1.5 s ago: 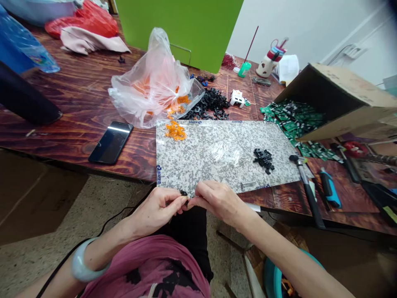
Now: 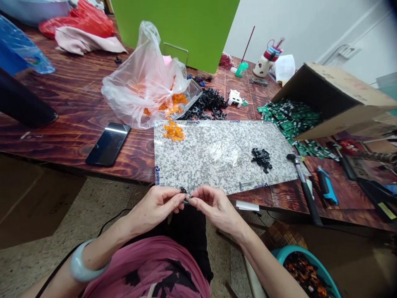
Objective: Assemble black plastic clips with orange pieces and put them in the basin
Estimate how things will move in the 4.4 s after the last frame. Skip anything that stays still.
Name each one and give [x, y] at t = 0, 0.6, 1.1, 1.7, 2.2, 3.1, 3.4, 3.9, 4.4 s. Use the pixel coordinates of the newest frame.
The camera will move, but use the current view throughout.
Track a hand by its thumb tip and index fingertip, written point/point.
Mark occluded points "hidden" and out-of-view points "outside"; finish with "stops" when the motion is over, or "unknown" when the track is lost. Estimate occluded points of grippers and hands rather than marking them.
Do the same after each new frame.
black plastic clip: [186, 195] [189, 184] [186, 191] [179, 177] [176, 175] [181, 183] [182, 184] [185, 191] [188, 198]
orange plastic piece: hidden hidden hidden [182, 126] [191, 137] [184, 182] [185, 183] [186, 193] [187, 199]
left hand: [185, 196]/[184, 211] [185, 189]/[192, 194] [184, 195]/[186, 210] [174, 172]/[179, 185] [166, 170]/[178, 183] [181, 188]/[185, 198] [182, 190]/[184, 200] [182, 199]/[182, 211] [185, 204]/[183, 218]
right hand: [190, 200]/[192, 202] [199, 186]/[196, 186] [192, 191]/[189, 198] [185, 130]/[180, 128] [194, 138]/[194, 136] [192, 187]/[187, 182] [192, 188]/[187, 183] [189, 195]/[184, 187] [191, 200]/[187, 199]

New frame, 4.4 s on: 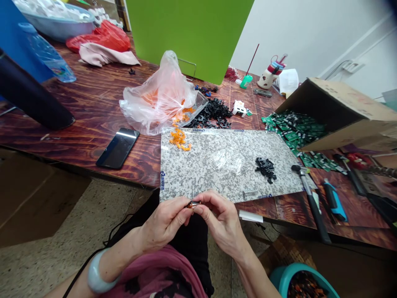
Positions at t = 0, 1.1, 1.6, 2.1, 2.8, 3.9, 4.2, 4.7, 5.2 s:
small mallet with black handle: [310, 198] [310, 198] [310, 198] [310, 198] [266, 216] [210, 236] [257, 210] [325, 199] [328, 207]
black plastic clip: [193, 204] [196, 206] [203, 206] [193, 210] [182, 215] [181, 217] [183, 221] [196, 225] [203, 223]
orange plastic piece: [192, 205] [197, 208] [200, 208] [192, 210] [182, 213] [180, 215] [184, 218] [197, 229] [203, 226]
left hand: [190, 210]/[187, 224] [193, 212]/[196, 211] [192, 213]/[194, 223] unknown
right hand: [197, 206]/[192, 204] [207, 210]/[201, 207] [204, 217]/[204, 200] [320, 180]/[321, 184] [261, 218]/[257, 216] [209, 238]/[210, 249] [254, 209]/[250, 211] [319, 187]/[321, 186] [275, 194]/[273, 185]

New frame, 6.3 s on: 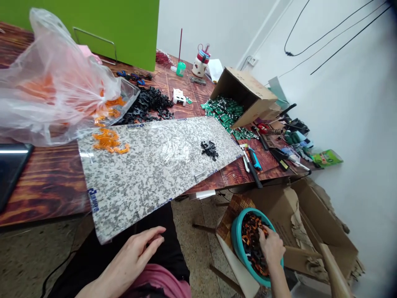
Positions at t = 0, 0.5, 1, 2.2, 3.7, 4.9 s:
black plastic clip: hidden hidden [212, 156] [158, 193] [135, 205] [137, 214]
left hand: [161, 239]/[167, 230] [160, 242]/[167, 233] [163, 225]/[173, 223] [154, 206]/[163, 198] [130, 212]/[138, 229] [136, 219]/[142, 231]
right hand: [260, 221]/[258, 225] [213, 156]/[214, 154] [213, 152]/[212, 153] [169, 182]/[170, 184] [144, 215]/[140, 221] [145, 217]/[150, 216]

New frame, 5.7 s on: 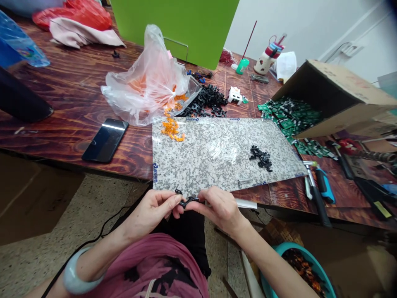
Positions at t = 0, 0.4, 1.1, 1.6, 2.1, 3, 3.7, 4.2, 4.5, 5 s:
black plastic clip: [184, 199] [186, 197] [188, 182] [181, 189] [171, 174] [176, 180] [178, 186] [178, 186] [179, 186] [180, 188]
orange plastic piece: hidden [180, 138] [180, 138] [180, 138] [178, 138] [191, 168] [177, 186] [178, 185] [178, 186] [179, 191]
left hand: [184, 198]/[187, 210] [182, 195]/[186, 207] [184, 188]/[192, 192] [180, 193]/[181, 206] [167, 177]/[174, 183] [168, 178]/[176, 189] [179, 190]/[183, 197] [179, 192]/[182, 197] [178, 192]/[182, 197] [176, 195]/[181, 200]
right hand: [190, 209]/[198, 205] [190, 204]/[190, 193] [197, 187]/[195, 185] [187, 186]/[186, 194] [182, 142]/[182, 142] [197, 168]/[197, 170] [189, 190]/[186, 187] [189, 191]/[186, 189] [187, 191]/[186, 190] [186, 196]/[185, 187]

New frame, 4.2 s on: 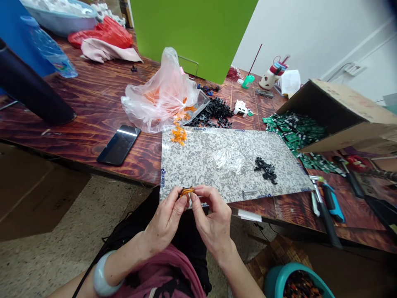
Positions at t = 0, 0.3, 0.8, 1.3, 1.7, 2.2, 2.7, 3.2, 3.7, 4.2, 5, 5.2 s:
small mallet with black handle: [323, 209] [323, 209] [323, 209] [323, 209] [323, 209] [323, 209] [323, 209] [323, 209] [326, 203] [310, 214] [246, 257] [217, 234]
black plastic clip: [186, 191] [186, 192] [188, 194] [189, 201] [189, 203] [189, 206] [189, 205] [188, 212] [186, 213] stops
orange plastic piece: [188, 190] [188, 191] [188, 196] [189, 203] [190, 205] [190, 208] [189, 208] [193, 209] [186, 210] [184, 209] [181, 213] [180, 213]
left hand: [186, 197]/[189, 203] [185, 198]/[189, 203] [183, 200]/[187, 206] [184, 207]/[189, 214] [185, 209]/[189, 216] [184, 212]/[184, 222] [183, 213]/[192, 208] [187, 219]/[188, 217] [186, 219]/[188, 221] [186, 216]/[189, 222] [186, 218]/[186, 228] [186, 217]/[188, 225]
right hand: [196, 197]/[194, 195] [195, 198]/[193, 196] [193, 202]/[193, 193] [193, 206]/[189, 202] [193, 208]/[191, 203] [192, 211]/[190, 209] [195, 210]/[192, 206] [263, 179]/[261, 174] [316, 194]/[320, 195] unknown

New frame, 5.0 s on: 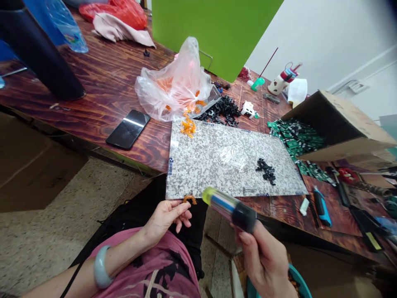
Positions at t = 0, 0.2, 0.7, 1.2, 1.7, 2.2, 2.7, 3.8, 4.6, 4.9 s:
small mallet with black handle: [249, 242] [220, 222] [297, 194] [302, 195] stops
black plastic clip: [189, 201] [188, 202] [198, 212] [203, 209] [211, 215] hidden hidden hidden hidden hidden
orange plastic piece: [190, 199] [188, 199] [198, 214] [204, 211] [211, 219] hidden hidden hidden hidden hidden
black plastic clip: hidden hidden hidden hidden hidden hidden hidden [232, 198] [198, 187] [198, 183]
black plastic clip part: hidden hidden hidden hidden hidden hidden hidden [240, 185] [205, 187] [206, 182]
left hand: [192, 205]/[190, 215] [191, 204]/[191, 213] [197, 218]/[200, 217] [200, 215]/[207, 211] [208, 223]/[214, 224] [207, 235]/[209, 222] [209, 229]/[212, 226] [219, 195]/[222, 198] [200, 186]/[203, 188] [200, 183]/[205, 186]
right hand: [234, 230]/[226, 229] [228, 224]/[222, 229] [293, 190]/[292, 191] [299, 192]/[302, 189] [217, 220]/[214, 213] [263, 251]/[260, 250] [309, 236]/[307, 233] [255, 180]/[250, 191] [236, 164]/[235, 167] [229, 177]/[225, 178]

